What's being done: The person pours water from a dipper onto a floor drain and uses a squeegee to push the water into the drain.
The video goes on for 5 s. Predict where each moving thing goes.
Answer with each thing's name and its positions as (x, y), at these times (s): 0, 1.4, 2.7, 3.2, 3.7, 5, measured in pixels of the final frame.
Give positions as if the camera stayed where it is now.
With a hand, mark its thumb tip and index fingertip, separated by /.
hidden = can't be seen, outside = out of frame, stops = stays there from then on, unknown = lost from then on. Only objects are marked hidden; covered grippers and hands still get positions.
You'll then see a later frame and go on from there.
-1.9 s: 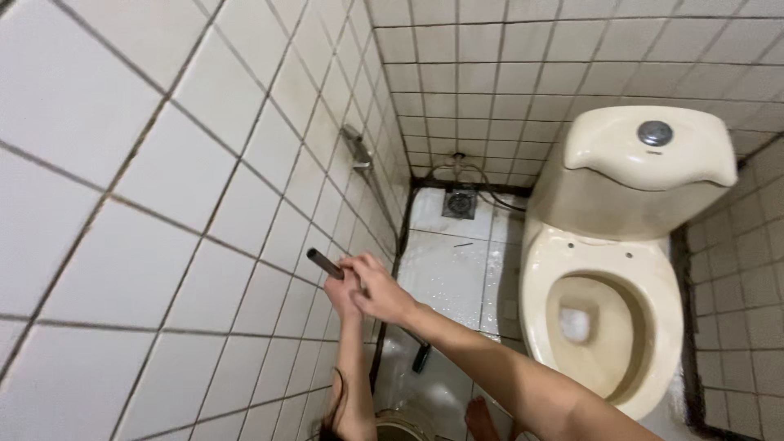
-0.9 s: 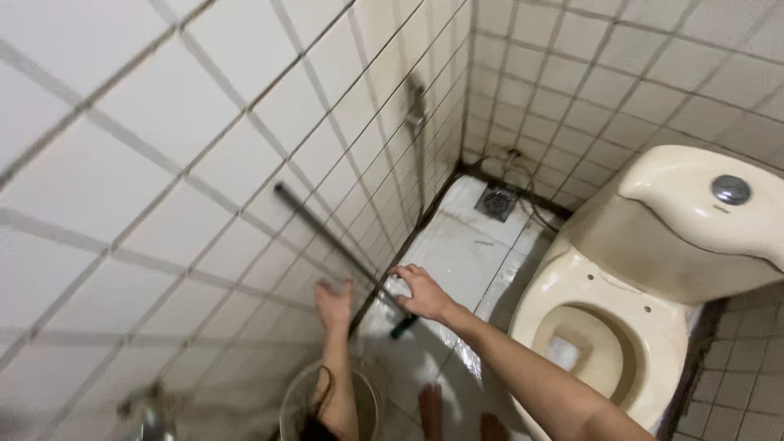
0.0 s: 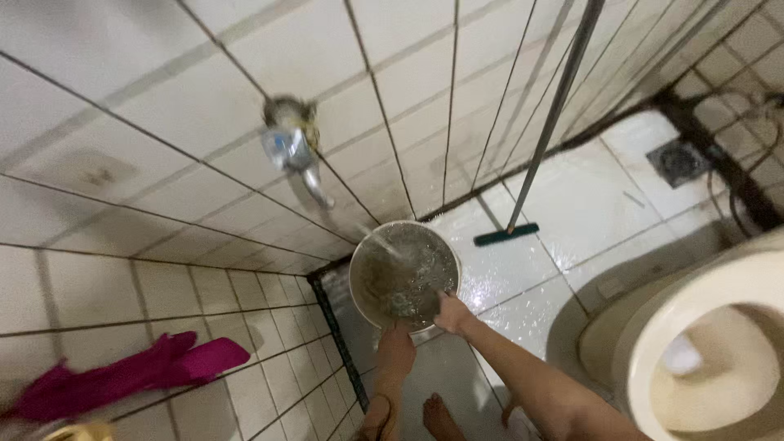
translucent orange water dipper: hidden (420, 290) (506, 266) (615, 252) (665, 216) (700, 182)
left hand: (404, 336)/(408, 328) (413, 324)/(409, 323) (505, 299)/(503, 296) (602, 282)/(599, 272) (641, 242)/(643, 232) (678, 210)/(680, 191)
right hand: (437, 317)/(442, 289) (427, 303)/(432, 300) (531, 322)/(535, 323) (602, 299)/(603, 308) (646, 253)/(640, 259) (681, 206)/(676, 212)

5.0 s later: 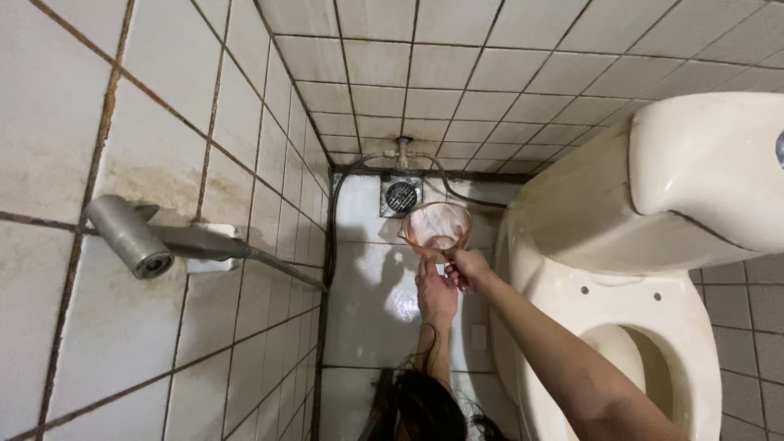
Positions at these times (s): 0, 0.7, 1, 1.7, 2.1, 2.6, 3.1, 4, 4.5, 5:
translucent orange water dipper: (436, 228) (430, 210) (432, 224) (427, 221) (423, 230) (380, 216) (385, 234) outside outside outside
left hand: (448, 280)/(433, 256) (431, 267)/(427, 246) (428, 268)/(422, 247) (421, 271)/(411, 251) (420, 272)/(407, 254) (402, 259)/(396, 241) (404, 274)/(399, 255) outside outside outside
right hand: (446, 254)/(448, 263) (433, 224)/(432, 229) (440, 241)/(438, 250) (434, 232)/(431, 237) (431, 247)/(430, 252) (417, 230)/(412, 232) (433, 261)/(416, 262) outside outside outside

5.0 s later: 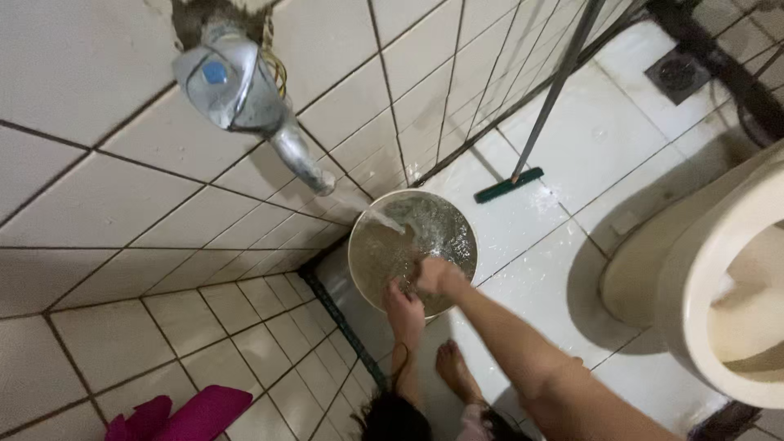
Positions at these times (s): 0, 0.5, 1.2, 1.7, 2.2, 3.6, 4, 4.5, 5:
translucent orange water dipper: (398, 255) (437, 249) (600, 179) (654, 126) (675, 90) (668, 103) (667, 135) (685, 129) (696, 120)
left hand: (410, 290)/(398, 278) (460, 259)/(449, 245) (602, 210)/(595, 215) (644, 157)/(640, 160) (661, 114)/(661, 108) (654, 123)/(667, 109) (655, 132)/(664, 113) (654, 121)/(665, 108) (672, 129)/(681, 107)
right hand: (412, 291)/(431, 286) (478, 298)/(472, 301) (622, 222)/(611, 230) (658, 162)/(647, 176) (667, 121)/(660, 126) (664, 115)/(663, 112) (671, 144)/(664, 139) (667, 128)/(663, 124) (688, 147)/(682, 139)

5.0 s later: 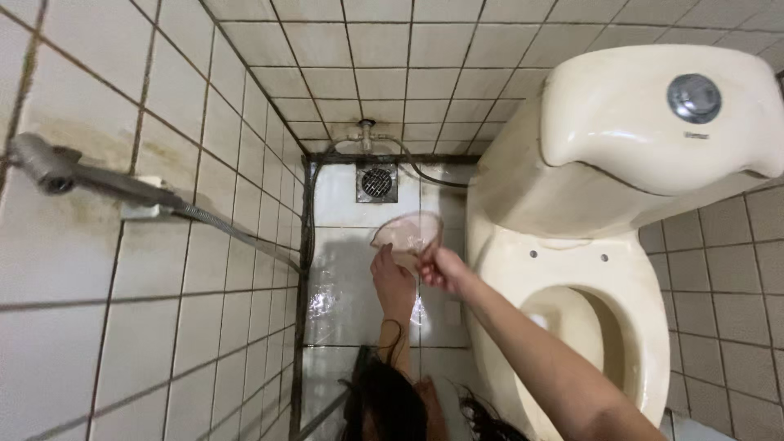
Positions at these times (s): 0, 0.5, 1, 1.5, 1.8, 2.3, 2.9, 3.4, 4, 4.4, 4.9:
translucent orange water dipper: (408, 239) (404, 339) outside outside outside outside (420, 387) (433, 281) (421, 222) (423, 203) (418, 187)
left hand: (399, 267)/(389, 245) (396, 342)/(379, 330) outside outside outside outside (439, 391)/(443, 392) (446, 316)/(446, 306) (427, 259)/(424, 245) (426, 242)/(421, 228) (427, 230)/(418, 214)
right hand: (425, 255)/(416, 254) (432, 367)/(434, 372) outside outside outside outside (475, 436)/(477, 437) (464, 323)/(468, 327) (439, 255)/(445, 264) (437, 224)/(441, 229) (424, 206)/(424, 211)

